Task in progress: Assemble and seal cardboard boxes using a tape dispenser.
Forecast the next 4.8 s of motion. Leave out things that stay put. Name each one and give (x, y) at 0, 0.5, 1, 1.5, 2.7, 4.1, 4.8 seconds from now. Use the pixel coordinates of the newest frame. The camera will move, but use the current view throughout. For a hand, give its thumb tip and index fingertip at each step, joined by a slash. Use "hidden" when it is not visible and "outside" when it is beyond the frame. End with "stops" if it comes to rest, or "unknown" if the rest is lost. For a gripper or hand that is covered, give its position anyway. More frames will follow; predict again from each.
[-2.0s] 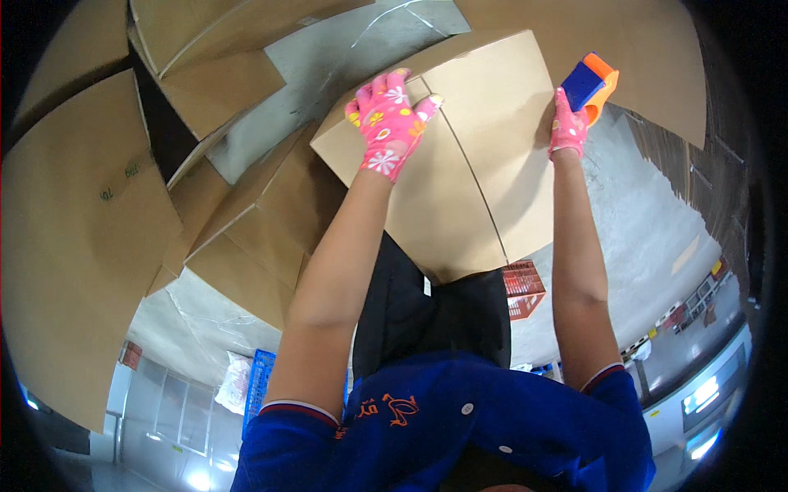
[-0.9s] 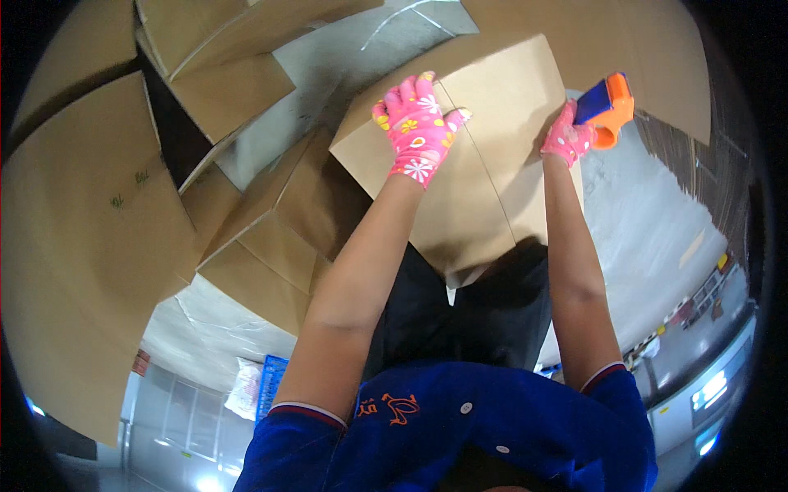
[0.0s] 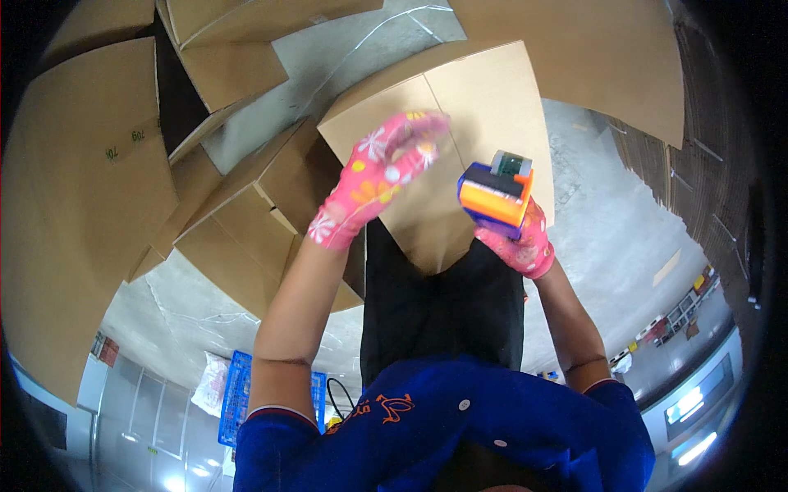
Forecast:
orange and blue tape dispenser: (496, 197) (455, 227) (463, 169) (457, 153) (460, 178) (458, 248) (449, 229)
brown cardboard box: (443, 154) (443, 154) (443, 154) (443, 154) (452, 147) (508, 188) (508, 194)
left hand: (439, 155)/(438, 123) (430, 213)/(445, 186) outside (382, 33)/(375, 32) (476, 109)/(496, 84) (540, 189)/(533, 182) (526, 194)/(533, 187)
right hand: (479, 233)/(486, 202) (451, 263)/(450, 227) (467, 203)/(464, 203) (462, 181)/(459, 190) (459, 187)/(464, 193) (462, 270)/(456, 259) (451, 242)/(448, 243)

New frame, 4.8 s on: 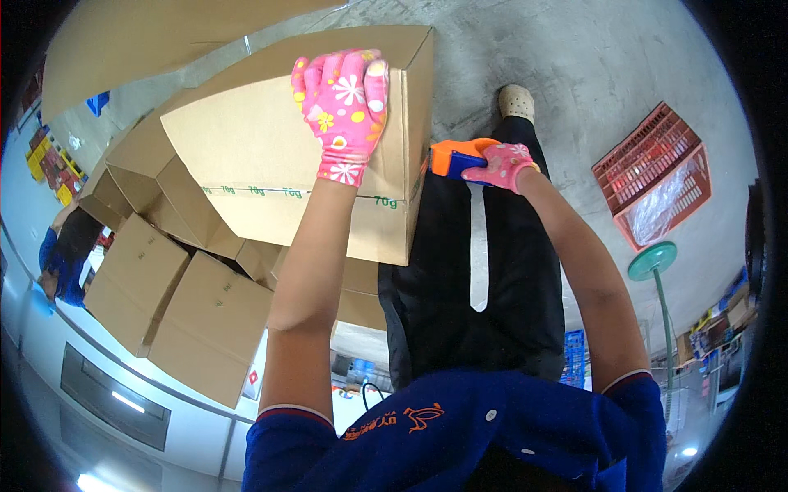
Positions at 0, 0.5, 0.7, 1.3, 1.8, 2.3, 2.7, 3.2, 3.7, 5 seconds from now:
orange and blue tape dispenser: (461, 159) (478, 153) (487, 130) (473, 144) (444, 173) (524, 67) (475, 73) outside hidden outside
brown cardboard box: (302, 154) (300, 144) (324, 144) (270, 177) (206, 162) (263, 153) (283, 155) (212, 173) (194, 197) (194, 197)
brown cardboard box: (148, 34) (148, 34) (148, 34) (148, 34) (148, 34) (148, 34) (148, 34) (148, 34) (112, 49) (176, 75)
left hand: (379, 72)/(373, 51) (423, 188)/(359, 170) (337, 164)/(287, 165) (138, 186)/(178, 184) (289, 327)/(304, 302) (351, 201)/(392, 157) (395, 175)/(405, 153) (300, 185)/(321, 164) unknown
right hand: (466, 177)/(490, 168) (472, 160)/(490, 170) (461, 137)/(469, 145) (447, 125)/(455, 118) (444, 214)/(455, 181) (515, 115)/(532, 86) (474, 140)/(499, 102) (469, 5)/(503, 2) unknown

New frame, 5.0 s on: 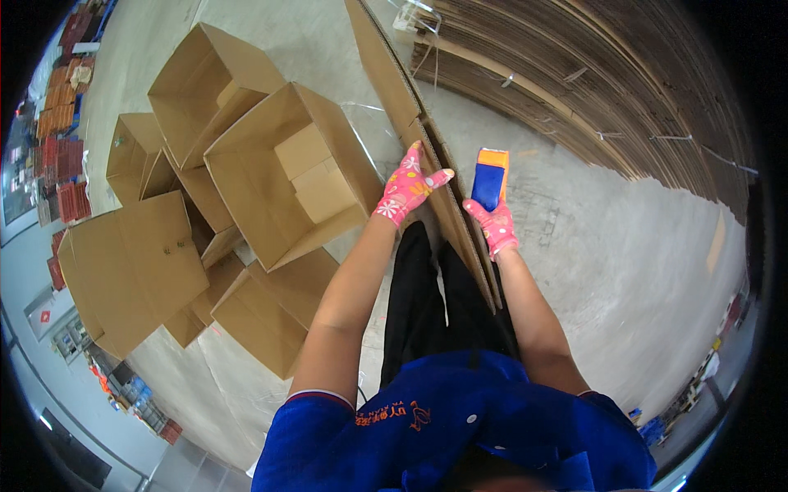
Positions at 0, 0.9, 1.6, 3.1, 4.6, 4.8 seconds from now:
orange and blue tape dispenser: (490, 180) (603, 201) (572, 282) (484, 179) (610, 148) (555, 156)
brown cardboard box: (425, 154) (475, 219) (478, 237) (476, 194) (488, 190) (453, 195)
left hand: (450, 174)/(420, 143) (418, 296)/(413, 284) (363, 250)/(348, 241) (434, 304)/(418, 289) (483, 248)/(464, 226) (461, 254)/(456, 228)
right hand: (466, 204)/(481, 195) (577, 210)/(594, 211) (553, 278)/(566, 272) (474, 198)/(486, 193) (596, 169)/(607, 160) (535, 180)/(550, 173)

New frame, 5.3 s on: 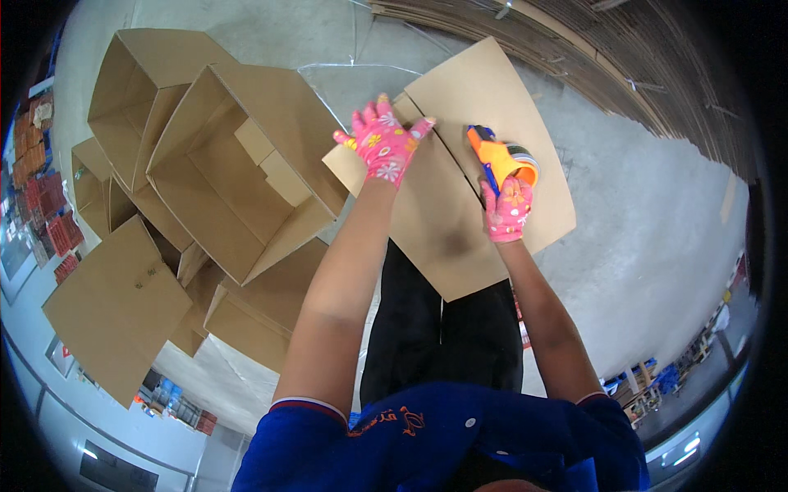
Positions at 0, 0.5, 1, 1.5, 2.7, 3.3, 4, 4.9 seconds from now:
orange and blue tape dispenser: (501, 160) (396, 45) (407, 53) (401, 57) (408, 57) (447, 141) (457, 134) (459, 148)
left hand: (429, 120)/(373, 93) (443, 122)/(390, 100) (434, 127)/(397, 105) (410, 119)/(396, 108) (416, 107)/(407, 101) (338, 102)/(355, 88) (412, 104)/(416, 94) (397, 74)/(393, 73)
right hand: (484, 184)/(502, 177) (403, 62)/(413, 45) (419, 81)/(423, 62) (410, 86)/(419, 72) (413, 84)/(425, 71) (469, 190)/(460, 142) (457, 184)/(454, 160) (461, 170)/(464, 170)

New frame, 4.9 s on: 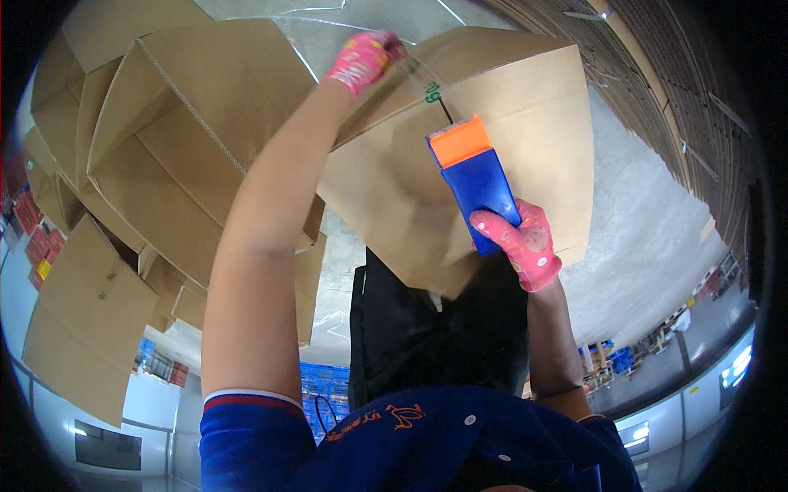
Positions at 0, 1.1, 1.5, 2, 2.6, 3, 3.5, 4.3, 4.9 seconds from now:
orange and blue tape dispenser: (475, 184) (472, 176) (470, 164) (491, 180) (504, 279) (495, 279) (496, 276) (496, 303) (491, 297)
brown cardboard box: (462, 166) (462, 166) (467, 155) (468, 171) (465, 182) (439, 168) (437, 158) (441, 166) (401, 146)
left hand: (399, 44)/(393, 39) (536, 51)/(533, 13) (575, 175)/(564, 157) (577, 166)/(561, 154) (577, 167)/(562, 155) (563, 192)/(548, 164) (557, 186)/(539, 159) (563, 195)/(550, 169) (454, 198)/(456, 149)
right hand: (475, 219)/(475, 211) (469, 207)/(470, 198) (464, 190)/(448, 177) (480, 234)/(475, 231) (498, 305)/(495, 303) (490, 307)/(484, 308) (490, 297)/(480, 305) (495, 321)/(491, 326) (491, 312)/(488, 313)

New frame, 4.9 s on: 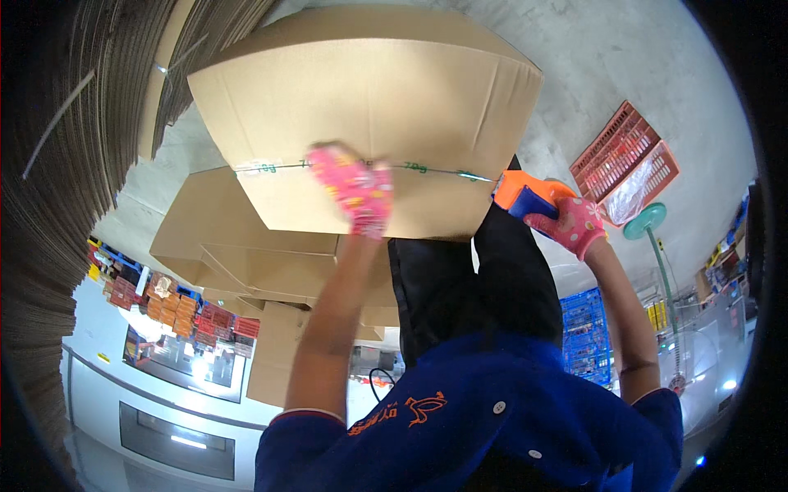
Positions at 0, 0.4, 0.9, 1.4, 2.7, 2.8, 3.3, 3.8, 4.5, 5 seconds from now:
orange and blue tape dispenser: (531, 198) (517, 181) (502, 160) (490, 131) (590, 104) stops
brown cardboard box: (367, 135) (354, 119) (366, 125) (388, 121) (423, 97) (433, 101) (376, 124) (372, 128) (440, 154) (368, 127)
left hand: (379, 163)/(324, 151) (480, 170)/(454, 135) (487, 166)/(453, 123) (478, 151)/(443, 126) (488, 160)/(442, 143) (499, 166)/(471, 145) (499, 147)/(461, 125) (402, 208)/(410, 190) (459, 248)/(449, 234) (438, 193)/(435, 178)
right hand: (527, 221)/(552, 215) (518, 209)/(536, 193) (510, 182)/(508, 155) (487, 146)/(495, 131) (578, 108)/(588, 112) (581, 112)/(592, 115) (565, 80)/(566, 74) (497, 0)/(487, 4) (448, 371)/(418, 370) (416, 247)/(398, 197)

